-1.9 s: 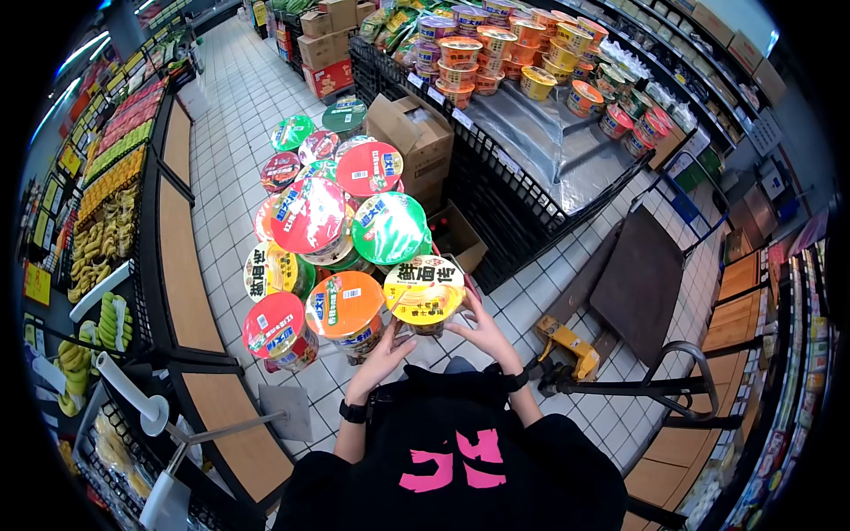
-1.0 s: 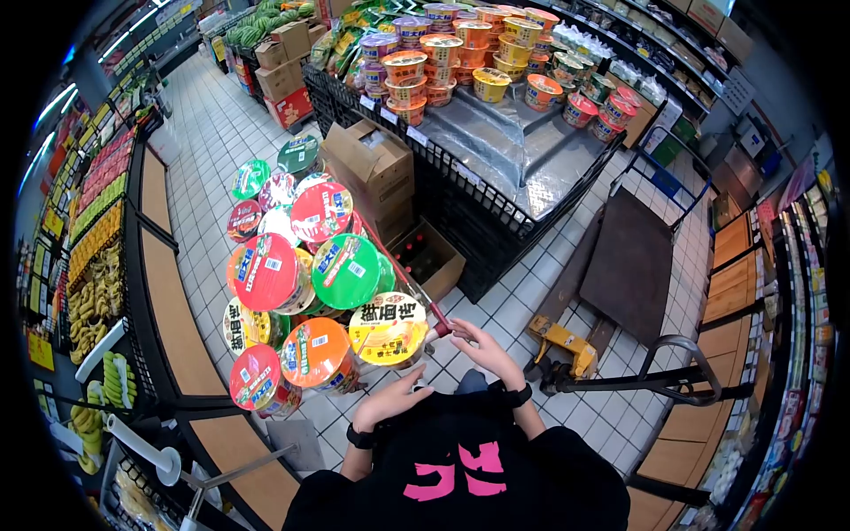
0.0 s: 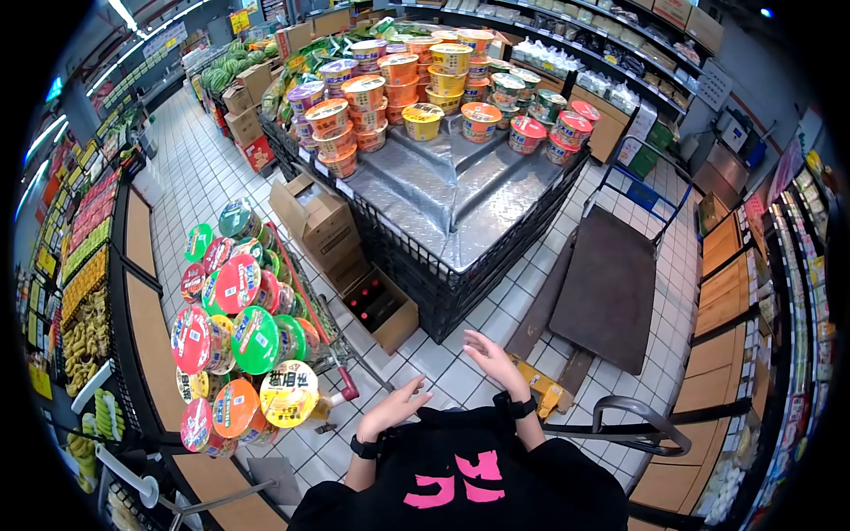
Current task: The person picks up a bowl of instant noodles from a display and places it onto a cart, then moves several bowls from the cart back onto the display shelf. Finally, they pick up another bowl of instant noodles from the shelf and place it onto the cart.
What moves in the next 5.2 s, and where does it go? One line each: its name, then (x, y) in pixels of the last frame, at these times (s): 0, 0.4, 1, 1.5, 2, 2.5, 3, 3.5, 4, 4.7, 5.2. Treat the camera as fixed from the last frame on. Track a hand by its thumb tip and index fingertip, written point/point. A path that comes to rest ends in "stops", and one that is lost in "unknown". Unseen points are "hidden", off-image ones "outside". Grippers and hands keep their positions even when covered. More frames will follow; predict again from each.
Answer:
orange and white lidded noodle bowl with black lettering: (328, 117) (328, 117) (328, 117) (328, 117) (328, 117) (328, 117) (326, 118) (322, 110) (340, 99) (387, 116) (420, 136)
left hand: (429, 392)/(422, 373) (449, 377)/(445, 361) (424, 269)/(427, 260) (366, 208)/(368, 201) (319, 166)/(321, 163) (304, 129)/(304, 134) (303, 115)/(310, 116) (299, 112)/(303, 112) (314, 106)/(311, 104) (359, 121)/(354, 117) (391, 143)/(382, 134)
right hand: (466, 347)/(466, 329) (495, 341)/(494, 326) (500, 267)/(500, 257) (452, 195)/(449, 187) (394, 151)/(389, 143) (366, 130)/(365, 125) (339, 105)/(342, 104) (333, 102)/(342, 89) (355, 97)/(364, 76) (406, 124)/(420, 90) (444, 149)/(458, 108)

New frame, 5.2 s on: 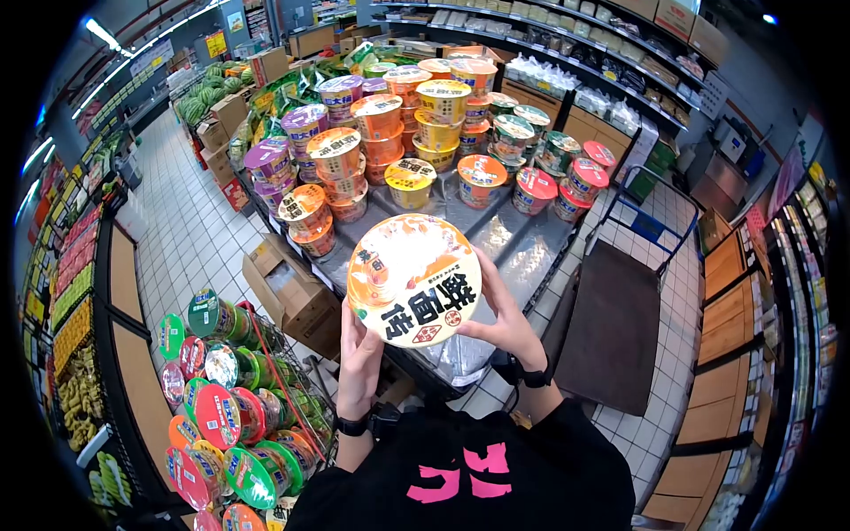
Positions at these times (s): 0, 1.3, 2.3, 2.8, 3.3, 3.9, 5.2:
orange and white lidded noodle bowl with black lettering: (414, 280) (504, 450) outside outside outside outside outside
left hand: (374, 326)/(361, 283) (482, 511)/(447, 456) outside outside outside outside outside
right hand: (453, 329)/(471, 245) (540, 488)/(558, 414) outside outside outside outside outside

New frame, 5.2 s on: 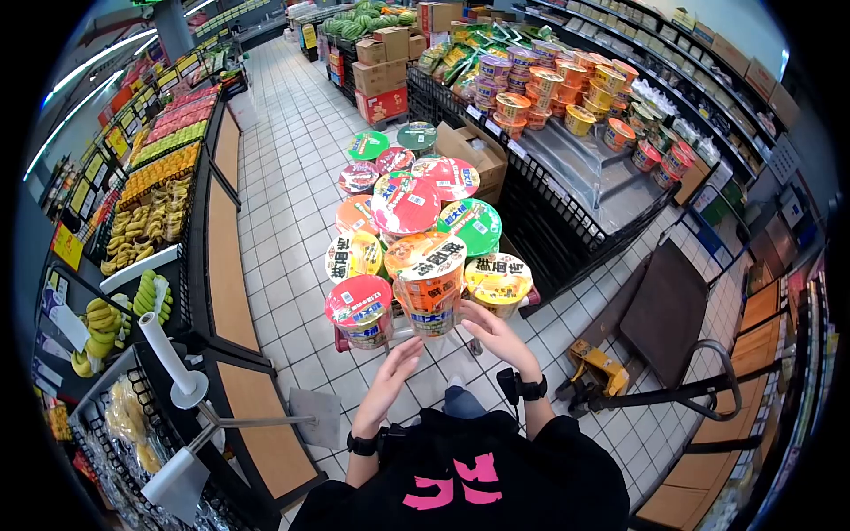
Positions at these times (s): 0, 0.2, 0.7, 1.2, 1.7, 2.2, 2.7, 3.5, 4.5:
left hand: (417, 357)/(420, 336) (416, 372)/(421, 352) (424, 397)/(433, 379) (441, 383)/(450, 368) (534, 350)/(539, 339) (610, 321)/(610, 314) (636, 291)/(633, 286) (635, 183)/(633, 184) (633, 142)/(629, 141)
right hand: (466, 321)/(461, 297) (461, 346)/(460, 324) (477, 383)/(481, 363) (528, 368)/(536, 352) (581, 356)/(583, 347) (634, 334)/(630, 328) (648, 316)/(643, 314) (654, 222)/(651, 223) (657, 168)/(652, 169)

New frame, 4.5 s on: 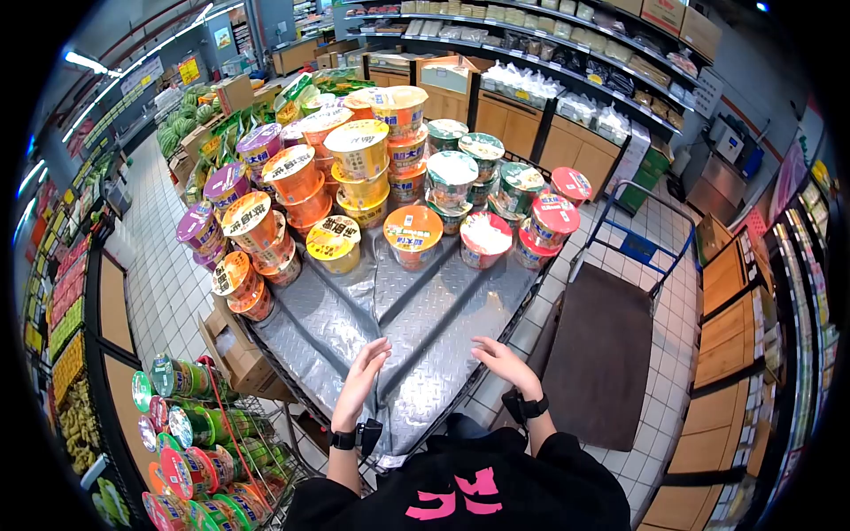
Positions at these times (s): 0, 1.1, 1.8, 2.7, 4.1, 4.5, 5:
orange lidded noodle bowl with blue logo: (413, 235) (416, 240) (420, 250) (330, 377) outside outside outside
left hand: (383, 353)/(385, 337) (398, 237)/(392, 229) (396, 259)/(386, 248) (288, 429)/(284, 398) outside outside unknown
right hand: (473, 349)/(472, 337) (425, 260)/(433, 224) (432, 280)/(436, 238) (348, 425)/(344, 367) outside/(280, 517) outside outside

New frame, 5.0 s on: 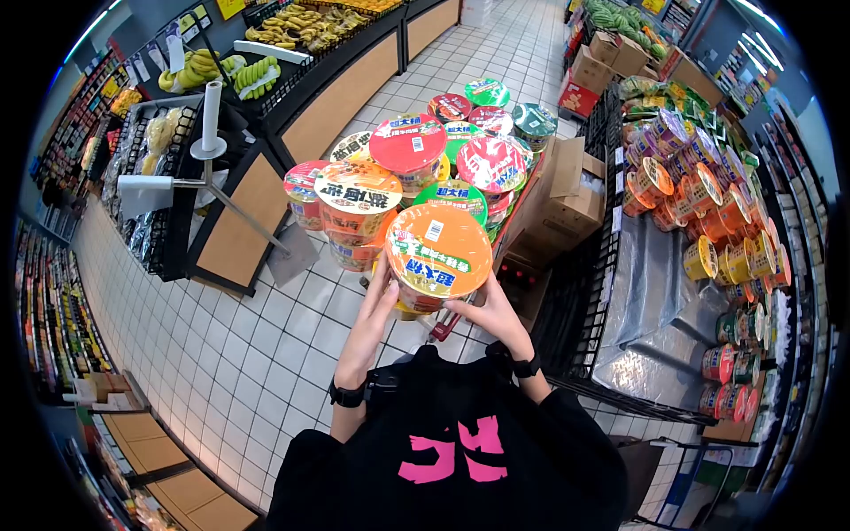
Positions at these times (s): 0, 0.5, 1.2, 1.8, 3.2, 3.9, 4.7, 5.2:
orange lidded noodle bowl with blue logo: (438, 255) (423, 251) (434, 262) (426, 229) stops
right hand: (447, 303)/(465, 251) (434, 298)/(455, 256) (436, 319)/(442, 294) (410, 311)/(423, 298) (293, 196)/(332, 190) (284, 174)/(325, 173) (373, 225)/(396, 222) (367, 221)/(381, 221)

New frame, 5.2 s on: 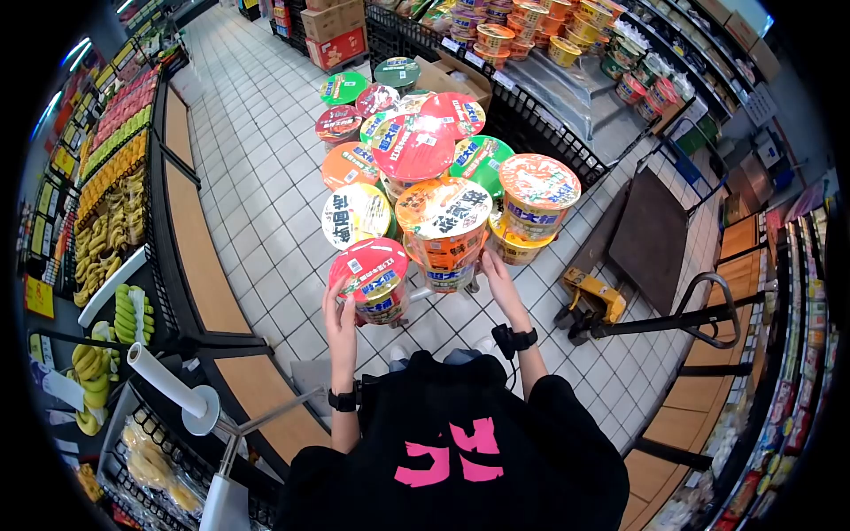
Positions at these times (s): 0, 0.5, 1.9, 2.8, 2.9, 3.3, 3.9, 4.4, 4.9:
orange lidded noodle bowl with blue logo: (537, 194) (537, 194) (590, 194) (558, 210) stops
left hand: (349, 295)/(345, 275) (401, 292)/(396, 276) (596, 249)/(570, 204) (529, 262)/(517, 271) (521, 260)/(502, 270) (512, 254)/(505, 257) (517, 251)/(509, 257) stops
right hand: (485, 251)/(475, 244) (570, 216)/(547, 208) (635, 182)/(611, 169) (597, 187)/(573, 190) (597, 188)/(574, 190) (596, 192)/(579, 190) (597, 194)/(578, 192) (605, 197)/(577, 195) (601, 201)/(577, 200)

